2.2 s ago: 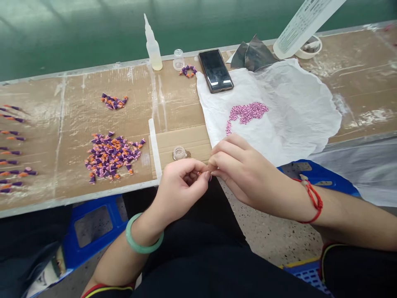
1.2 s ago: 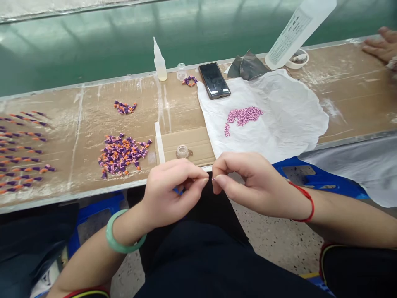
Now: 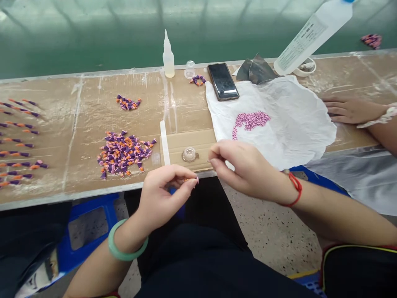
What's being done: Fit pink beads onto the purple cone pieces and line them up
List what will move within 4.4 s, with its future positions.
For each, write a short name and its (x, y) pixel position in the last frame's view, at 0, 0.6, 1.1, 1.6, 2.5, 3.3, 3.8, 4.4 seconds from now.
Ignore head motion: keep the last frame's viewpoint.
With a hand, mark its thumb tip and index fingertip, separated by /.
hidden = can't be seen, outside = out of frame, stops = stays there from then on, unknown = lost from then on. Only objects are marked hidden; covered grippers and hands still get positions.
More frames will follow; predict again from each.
purple and orange cone piece: (193, 180) (175, 177) (176, 177) (180, 184) (179, 181) (180, 167) (117, 104) hidden
small pink bead: (197, 180) (188, 178) (179, 176) (182, 182) (181, 179) (184, 165) hidden hidden
left hand: (195, 180)/(196, 183) (183, 181)/(177, 180) (180, 181)/(174, 179) (184, 189)/(178, 187) (185, 183)/(179, 180) (184, 169)/(181, 168) (116, 111)/(118, 112) (125, 107)/(123, 105)
right hand: (214, 158)/(216, 168) (198, 147)/(199, 155) (189, 173)/(198, 177) (192, 182)/(198, 188) (193, 175)/(199, 186) (210, 152)/(204, 156) (235, 137)/(235, 144) (257, 130)/(253, 133)

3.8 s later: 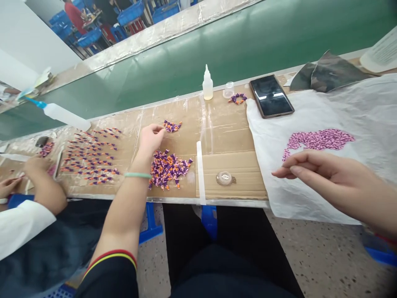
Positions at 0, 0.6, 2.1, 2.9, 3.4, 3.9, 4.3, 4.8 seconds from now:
purple and orange cone piece: hidden (166, 124) (250, 216) hidden hidden (236, 225) (243, 226) (252, 228)
small pink bead: hidden hidden (271, 197) (259, 206) (259, 218) (258, 233) (257, 246) hidden
left hand: (164, 133)/(165, 133) (171, 129)/(169, 128) (271, 221)/(268, 197) (262, 210)/(255, 208) (251, 209)/(253, 216) (270, 238)/(251, 235) (274, 244)/(254, 241) (258, 230)/(253, 241)
right hand: (287, 168)/(287, 173) (326, 160)/(318, 162) (272, 196)/(278, 206) (262, 201)/(263, 211) (259, 206)/(257, 210) (260, 225)/(272, 241) (268, 228)/(275, 250) (275, 227)/(267, 238)

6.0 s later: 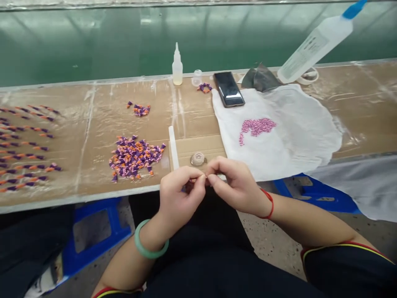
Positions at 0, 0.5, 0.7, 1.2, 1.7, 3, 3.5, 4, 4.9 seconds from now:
purple and orange cone piece: hidden hidden hidden (169, 171) hidden (175, 183) (181, 188) (184, 187) (186, 185)
small pink bead: hidden hidden hidden hidden hidden (179, 181) (184, 185) (187, 185) (187, 185)
left hand: (200, 175)/(204, 187) (188, 169)/(192, 178) (185, 169)/(188, 178) (177, 171)/(178, 173) (182, 176)/(183, 180) (179, 186)/(178, 183) (184, 191)/(182, 187) (188, 190)/(184, 186) (187, 190)/(186, 189)
right hand: (210, 176)/(213, 184) (194, 172)/(196, 177) (190, 172)/(192, 176) (202, 166)/(204, 169) (205, 156)/(212, 154) (194, 179)/(198, 186) (201, 184)/(200, 196) (203, 186)/(201, 196) (194, 183)/(196, 193)

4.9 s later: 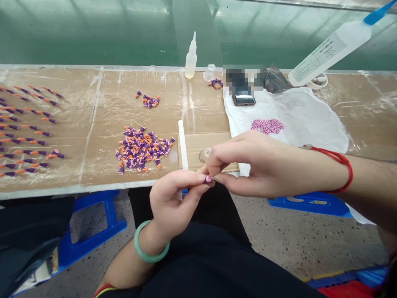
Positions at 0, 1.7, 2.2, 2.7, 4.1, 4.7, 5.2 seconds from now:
pile of purple and orange cone pieces: (143, 149) (143, 149) (144, 152) (141, 152) (109, 93) (124, 72) (143, 52)
left hand: (207, 184)/(209, 182) (205, 184)/(206, 184) (128, 148)/(126, 144) (147, 181)/(134, 128) (125, 107)/(102, 79) (139, 82)/(110, 55) (150, 54)/(123, 26)

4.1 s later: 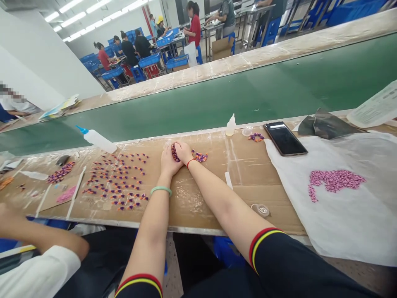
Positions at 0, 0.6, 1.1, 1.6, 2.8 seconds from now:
pile of purple and orange cone pieces: (176, 152) (186, 138) (196, 122) (207, 125) (207, 125)
left hand: (184, 159)/(172, 143) (193, 140)/(177, 128) (201, 121)/(185, 110) (195, 141)/(193, 136) (203, 193)/(200, 178)
right hand: (171, 143)/(172, 143) (200, 135)/(198, 131) (200, 133)/(196, 131) (152, 144)/(153, 146) outside

